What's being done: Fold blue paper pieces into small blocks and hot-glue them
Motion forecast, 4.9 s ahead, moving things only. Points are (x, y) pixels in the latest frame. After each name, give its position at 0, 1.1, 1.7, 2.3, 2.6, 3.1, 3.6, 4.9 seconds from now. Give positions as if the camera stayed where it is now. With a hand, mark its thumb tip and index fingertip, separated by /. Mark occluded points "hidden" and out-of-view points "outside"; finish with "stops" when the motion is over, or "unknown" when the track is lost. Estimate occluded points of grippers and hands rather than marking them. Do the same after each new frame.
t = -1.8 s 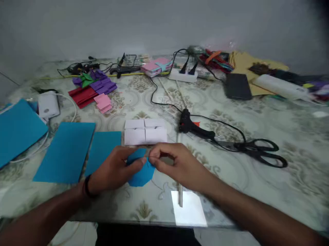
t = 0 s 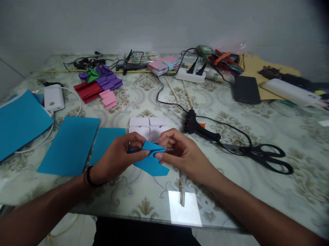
folded blue paper piece: (151, 157) (151, 159) (150, 161) (147, 163) (147, 164) (149, 166) (151, 169) (145, 150)
left hand: (151, 151)/(145, 150) (152, 154)/(149, 150) (152, 156)/(150, 154) (151, 160)/(152, 155) (151, 162)/(153, 158) (154, 158)/(151, 162) (153, 158)/(152, 166) (140, 134)/(138, 142)
right hand: (153, 156)/(160, 145) (152, 157)/(163, 163) (152, 154)/(160, 160) (149, 161)/(160, 165) (153, 162)/(159, 167) (155, 163)/(160, 166) (156, 162)/(156, 162) (161, 147)/(151, 146)

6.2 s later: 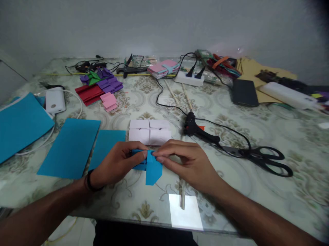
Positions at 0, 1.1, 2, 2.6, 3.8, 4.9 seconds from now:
left hand: (149, 152)/(152, 159) (153, 160)/(151, 169) (151, 155)/(149, 163) (153, 155)/(150, 167) (151, 153)/(142, 163) (152, 159)/(152, 152)
right hand: (158, 157)/(153, 158) (154, 161)/(158, 165) (164, 158)/(152, 155) (154, 163)/(158, 165) (155, 157)/(159, 164) (153, 156)/(162, 164)

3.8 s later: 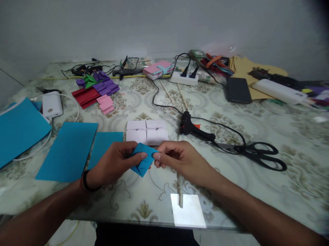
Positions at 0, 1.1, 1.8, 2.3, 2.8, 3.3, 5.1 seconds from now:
folded blue paper piece: (143, 159) (145, 163) (144, 159) (145, 157) (143, 158) (147, 167) (139, 160)
black hot glue gun: (191, 128) (191, 128) (191, 128) (191, 128) (191, 128) (191, 128) (204, 120)
left hand: (147, 154)/(140, 163) (149, 159)/(149, 152) (148, 155)/(145, 155) (151, 160)/(148, 164) (146, 152)/(145, 149) (146, 148)/(149, 144) (143, 149)/(141, 152)
right hand: (150, 158)/(156, 164) (150, 156)/(159, 164) (149, 161)/(159, 166) (151, 154)/(157, 160) (152, 159)/(144, 152) (154, 161)/(145, 160) (191, 126)/(196, 136)

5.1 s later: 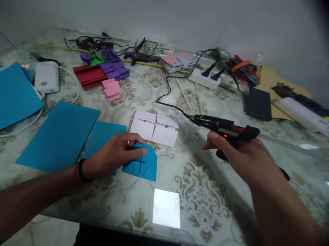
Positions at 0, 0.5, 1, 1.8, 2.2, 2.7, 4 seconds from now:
black hot glue gun: (228, 131) hidden hidden (190, 167) (189, 166) (191, 165) (194, 164)
left hand: (149, 150)/(145, 153) (149, 154)/(148, 156) (148, 150)/(148, 145) (146, 154)/(147, 148) (147, 154)/(147, 149) (147, 154)/(147, 150) (144, 149)/(143, 145)

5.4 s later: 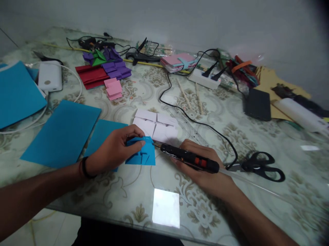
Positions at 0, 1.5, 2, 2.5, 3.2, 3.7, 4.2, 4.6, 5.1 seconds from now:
folded blue paper piece: (141, 152) (142, 153) (143, 161) (145, 167) (144, 165) (145, 165) (147, 166) stops
black hot glue gun: (189, 158) (219, 132) (212, 135) stops
left hand: (145, 142)/(143, 141) (148, 143)/(147, 144) (149, 152)/(151, 152) (150, 157)/(153, 157) (150, 156)/(153, 155) (151, 155)/(149, 153) (149, 148)/(153, 151) (152, 160)/(152, 154) (152, 164)/(155, 156)
right hand: (172, 156)/(185, 165) (203, 137)/(215, 140) (197, 147)/(183, 132) (165, 154)/(163, 161) (180, 138)/(178, 151) (160, 159)/(155, 153) (162, 155)/(158, 155) (161, 159)/(155, 161) (155, 162)/(158, 159)

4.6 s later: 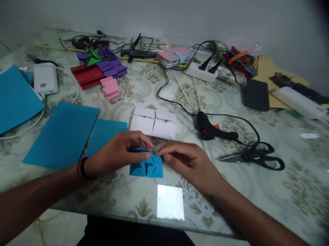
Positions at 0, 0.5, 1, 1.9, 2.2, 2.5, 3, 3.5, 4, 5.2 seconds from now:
folded blue paper piece: (147, 163) (148, 162) (150, 163) (147, 164) (149, 164) (149, 167) (148, 172) (149, 175) (148, 177) (148, 170)
left hand: (152, 156)/(153, 151) (153, 160)/(155, 153) (154, 156)/(153, 159) (152, 163)/(136, 167) (153, 160)/(137, 166) (152, 163)/(138, 169) (153, 163)/(135, 171) (150, 167)/(140, 176) (151, 168)/(140, 180) (153, 163)/(148, 168)
right hand: (161, 155)/(155, 158) (156, 158)/(158, 155) (155, 162)/(162, 169) (155, 161)/(161, 169) (155, 161)/(162, 169) (153, 166)/(160, 172) (156, 162)/(159, 171) (156, 168)/(158, 170) (160, 173)/(160, 173) (157, 162)/(161, 168)

